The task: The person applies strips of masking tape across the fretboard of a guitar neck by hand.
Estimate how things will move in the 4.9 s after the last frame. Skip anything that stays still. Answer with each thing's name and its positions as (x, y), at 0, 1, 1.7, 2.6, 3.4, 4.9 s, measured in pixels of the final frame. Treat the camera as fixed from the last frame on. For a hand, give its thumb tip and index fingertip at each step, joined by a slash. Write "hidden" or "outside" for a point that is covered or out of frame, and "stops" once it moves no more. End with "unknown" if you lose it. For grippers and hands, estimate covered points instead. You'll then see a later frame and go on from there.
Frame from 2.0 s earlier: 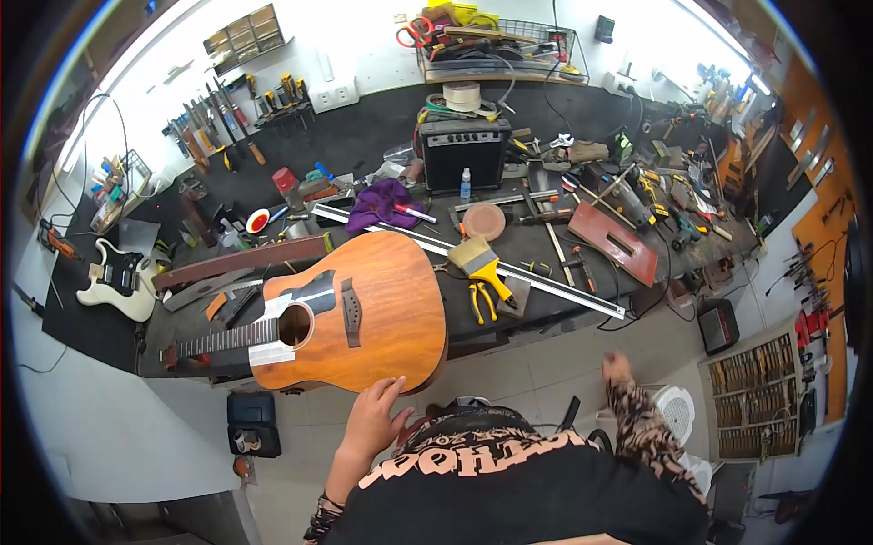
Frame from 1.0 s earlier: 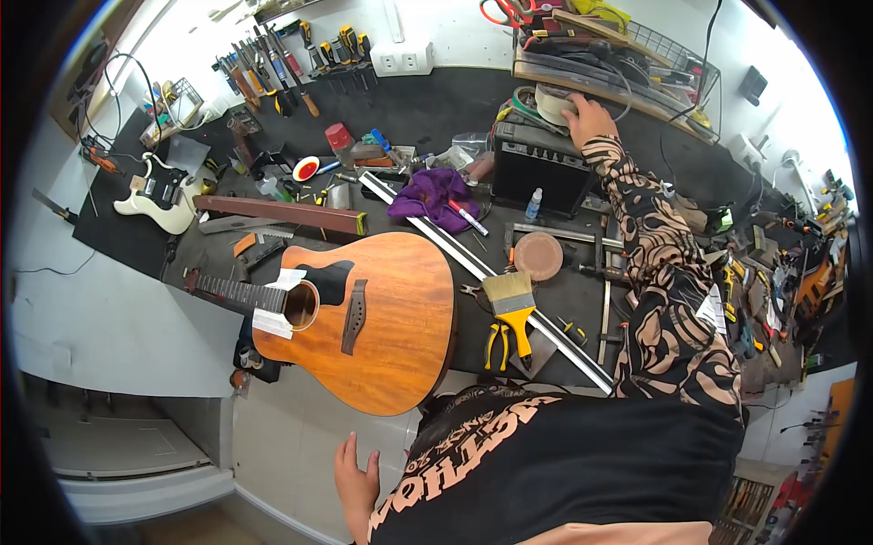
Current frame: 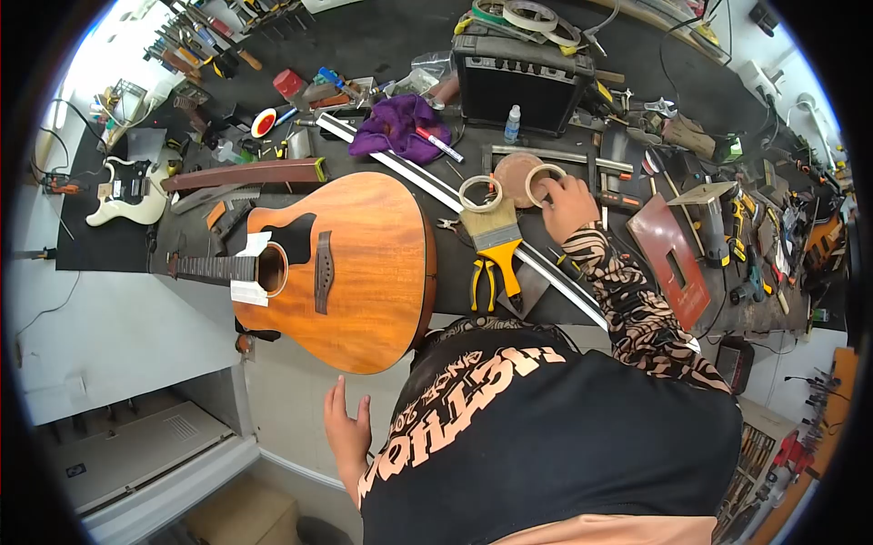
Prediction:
narrow masking tape roll: (480, 193) (398, 401) (358, 514) (326, 432) (255, 409) (159, 235)
wide masking tape roll: (546, 185) (552, 207) (552, 207) (563, 188) (395, 315) (183, 300)
left hand: (365, 400)/(340, 378) (430, 443)/(352, 401) (380, 510)/(343, 502) (353, 434)/(311, 423) (267, 418)/(239, 402) (155, 248)/(141, 227)
right hand: (547, 204)/(545, 182) (410, 442)/(403, 430) (373, 507)/(366, 496) (536, 190)/(560, 185) (372, 323)/(387, 305) (174, 308)/(184, 296)

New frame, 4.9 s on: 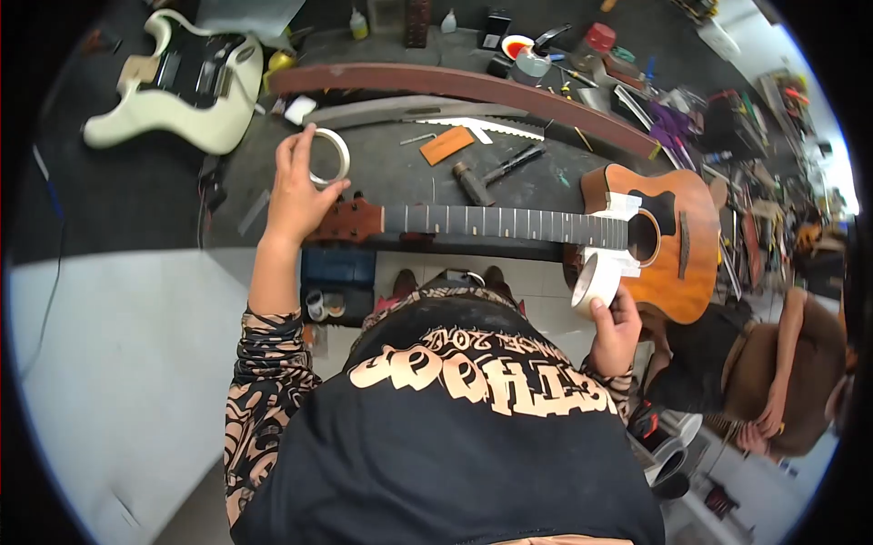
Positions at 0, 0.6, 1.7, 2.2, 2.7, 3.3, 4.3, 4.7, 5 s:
narrow masking tape roll: (326, 157) (364, 243) (358, 162) (313, 168) (382, 293) (351, 289) (341, 279) (339, 284) (340, 288)
wide masking tape roll: (596, 283) (538, 261) (507, 298) (500, 303) (518, 225) (547, 148) stops
left hand: (341, 181)/(312, 124) (371, 277)/(362, 212) (349, 182)/(367, 133) (319, 189)/(306, 136) (397, 324)/(372, 257) (363, 321)/(344, 255) (368, 295)/(319, 245) (365, 307)/(311, 260) (368, 313)/(312, 267)
right hand: (595, 299)/(601, 277) (510, 276)/(526, 257) (508, 334)/(539, 297) (508, 318)/(517, 291) (545, 247)/(547, 215) (500, 171)/(503, 170) (482, 132)/(482, 133) stops

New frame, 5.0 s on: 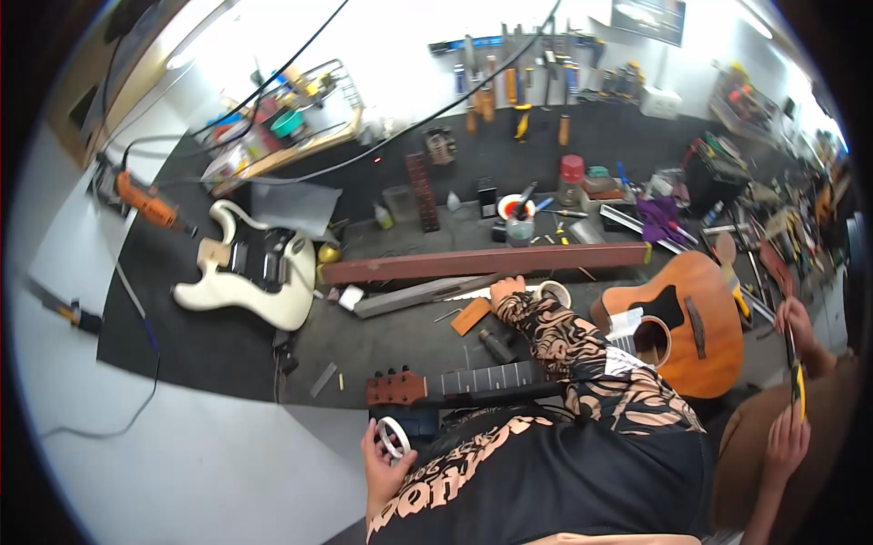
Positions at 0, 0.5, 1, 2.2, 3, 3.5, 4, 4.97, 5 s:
narrow masking tape roll: (393, 437) (390, 446) (390, 453) (387, 449) (390, 445) (384, 459) (383, 444) (401, 424) (400, 424)
black-handled hammer: (495, 346) (495, 346) (495, 346) (495, 346) (495, 346) (495, 346) (484, 306) (649, 279) (645, 283)
long grey metal leveling beam: (426, 292) (426, 292) (426, 292) (438, 285) (446, 280) stops
left hand: (415, 454)/(371, 422) (412, 460)/(371, 432) (409, 466)/(367, 439) (408, 462)/(367, 437) (411, 459)/(372, 433) (405, 471)/(367, 448) (403, 458)/(366, 431) (420, 442)/(384, 405) (420, 442)/(384, 405)
right hand: (495, 300)/(498, 296) (500, 298)/(501, 297) (495, 296)/(498, 297) (503, 274)/(501, 270) (499, 298)/(502, 296) (515, 321)/(504, 312) (499, 312)/(489, 300) (655, 314)/(654, 291) (652, 331)/(651, 310)

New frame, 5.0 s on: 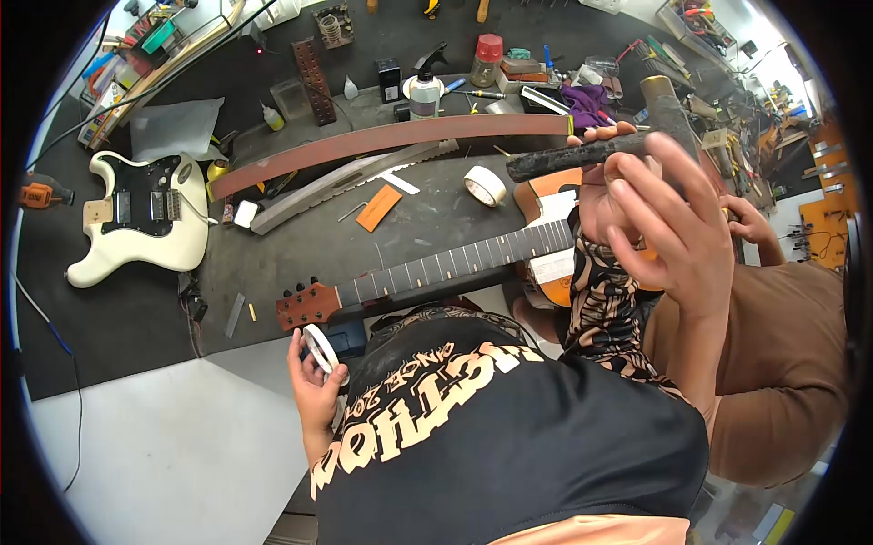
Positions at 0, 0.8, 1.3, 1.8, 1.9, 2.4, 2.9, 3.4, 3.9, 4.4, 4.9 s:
narrow masking tape roll: (319, 350) (329, 355) (322, 387) (317, 394) (317, 393) (318, 388) (311, 389) (313, 383) stops
long grey metal leveling beam: (352, 177) (352, 177) (352, 177) (352, 177) (352, 177) (352, 177) (352, 177) (340, 182) (332, 181) stops
left hand: (345, 367)/(297, 331) (354, 373)/(307, 337) (345, 395)/(300, 377) (341, 399)/(294, 385) (342, 399)/(295, 385) (343, 396)/(295, 380) (338, 399)/(291, 383) (339, 392)/(291, 375) stops
right hand: (626, 209)/(627, 181) (424, 191)/(427, 184) (407, 193)/(415, 184) (409, 189)/(411, 181) (409, 189)/(411, 180) (408, 187)/(410, 182) (411, 185)/(415, 184) (392, 172)/(402, 160) (388, 159)/(394, 152) (402, 192)/(410, 182) (403, 188)/(411, 181)

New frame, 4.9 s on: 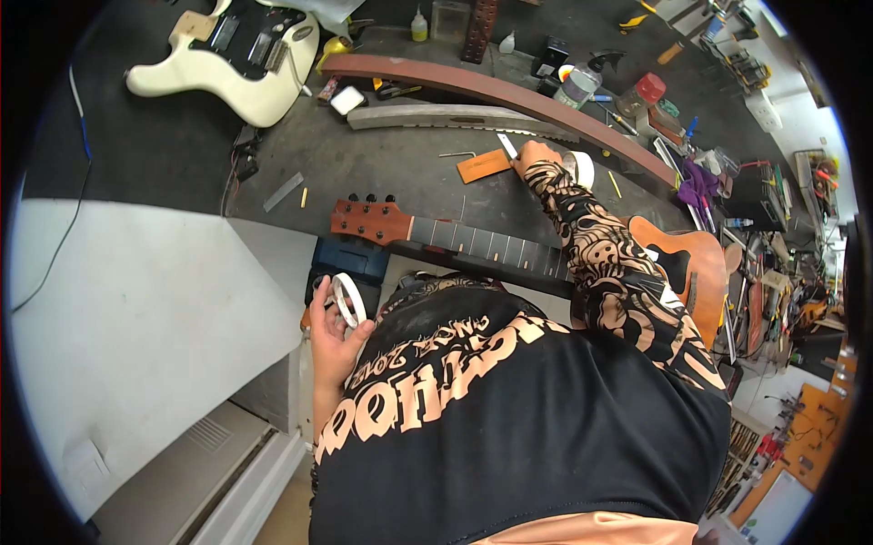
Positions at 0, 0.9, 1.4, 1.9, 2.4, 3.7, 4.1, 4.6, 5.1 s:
narrow masking tape roll: (348, 301) (334, 314) (339, 301) (349, 279) (386, 277) (419, 298) (399, 289) (420, 279) (413, 299)
small flat metal blade: (507, 146) (507, 143) (523, 151) (526, 180) (524, 177) (418, 236) (417, 201) (413, 187) (401, 196)
left hand: (370, 323)/(327, 280) (357, 335)/(317, 294) (360, 324)/(321, 277) (360, 311)/(325, 239) (388, 308)/(353, 217) (414, 340)/(398, 234) (404, 313)/(396, 259) (433, 297)/(424, 250) (415, 266)/(419, 258)
right hand: (515, 161)/(524, 159) (513, 161)/(522, 157) (527, 158)/(529, 145) (531, 192)/(526, 180) (519, 212)/(523, 184) (441, 254)/(416, 223) (428, 213)/(408, 186) (431, 219)/(414, 188) (417, 223)/(393, 196)

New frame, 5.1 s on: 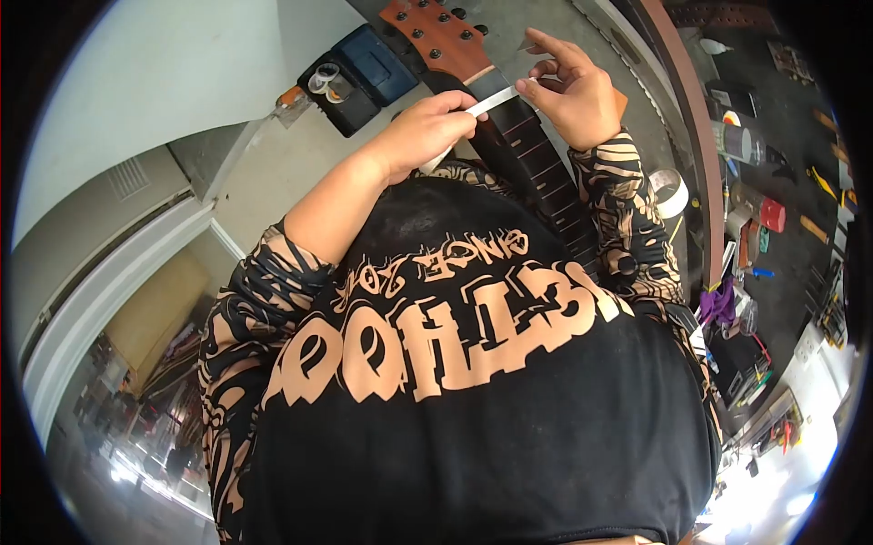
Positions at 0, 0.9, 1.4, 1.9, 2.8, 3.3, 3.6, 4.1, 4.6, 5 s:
small flat metal blade: (529, 45) hidden hidden hidden hidden (608, 128) stops
left hand: (473, 125)/(482, 121) (491, 118)/(491, 120) (490, 124)/(496, 121) (475, 124)/(472, 130) (500, 121)/(499, 134) (497, 115)/(494, 126) stops
right hand: (520, 85)/(522, 37) (530, 77)/(536, 31) (551, 66)/(556, 31) (648, 135)/(648, 128) (537, 98)/(536, 96) (532, 89)/(534, 91) (532, 89)/(534, 90) (532, 89)/(534, 93) stops

